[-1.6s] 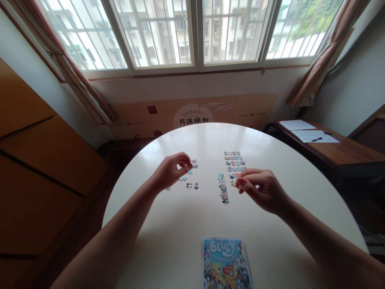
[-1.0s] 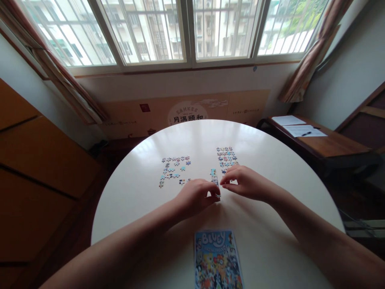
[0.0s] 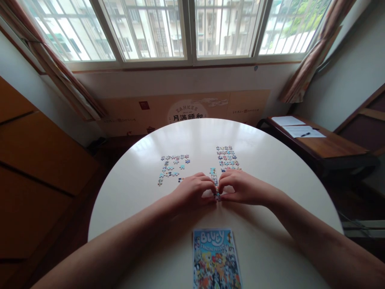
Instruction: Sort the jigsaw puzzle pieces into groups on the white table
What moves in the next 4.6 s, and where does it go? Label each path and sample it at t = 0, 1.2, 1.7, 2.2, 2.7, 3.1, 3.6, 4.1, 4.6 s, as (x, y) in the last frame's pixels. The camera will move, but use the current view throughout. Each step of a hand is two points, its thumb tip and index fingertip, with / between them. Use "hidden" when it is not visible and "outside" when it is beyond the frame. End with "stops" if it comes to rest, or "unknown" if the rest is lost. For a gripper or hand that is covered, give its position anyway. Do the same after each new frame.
left hand: (218, 202)/(217, 197) (213, 200)/(206, 199) (216, 199)/(208, 199) (216, 199)/(208, 199) (195, 166)/(183, 179) (188, 168)/(186, 178) (191, 169)/(188, 179) (170, 158)/(173, 167) (155, 146)/(159, 151)
right hand: (220, 199)/(220, 197) (225, 194)/(228, 196) (224, 200)/(229, 201) (224, 198)/(230, 200) (226, 169)/(242, 185) (222, 182)/(230, 187) (224, 201)/(220, 195) (220, 193)/(228, 192) (230, 170)/(235, 180)

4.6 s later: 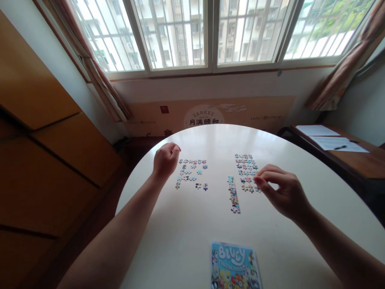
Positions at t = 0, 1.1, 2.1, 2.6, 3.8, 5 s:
small purplish jigsaw piece: (204, 162) (204, 162) (204, 162) (220, 180) (219, 188) (235, 205)
left hand: (177, 148)/(180, 153) (175, 160)/(180, 158) (203, 161)/(203, 162) (220, 177)/(218, 180) (216, 188)/(217, 188) (232, 207)/(231, 208)
right hand: (255, 180)/(261, 192) (259, 179)/(265, 193) (261, 176)/(267, 192) (261, 173)/(266, 190) (237, 203)/(234, 200) (240, 212)/(236, 210)

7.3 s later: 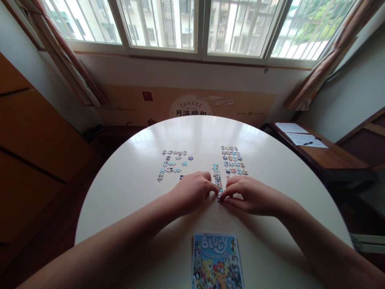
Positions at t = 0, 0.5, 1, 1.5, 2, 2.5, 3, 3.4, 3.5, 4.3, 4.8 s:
left hand: (208, 191)/(220, 197) (205, 191)/(221, 197) (210, 191)/(222, 196) (208, 181)/(216, 183) (174, 143)/(179, 142) (172, 144)/(177, 144) (161, 135)/(166, 138) (156, 137)/(161, 137) (155, 142)/(160, 139) (154, 151)/(158, 147) (162, 153)/(163, 152)
right hand: (227, 201)/(220, 203) (226, 200)/(220, 203) (229, 201)/(223, 202) (228, 199)/(224, 201) (227, 202)/(222, 204) (224, 198)/(221, 202) (225, 197)/(226, 203) (230, 200)/(247, 206) stops

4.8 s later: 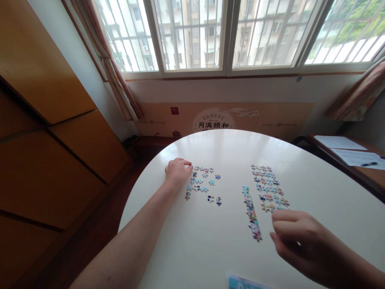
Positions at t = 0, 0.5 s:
right hand: (273, 235)/(298, 251) (272, 223)/(300, 237)

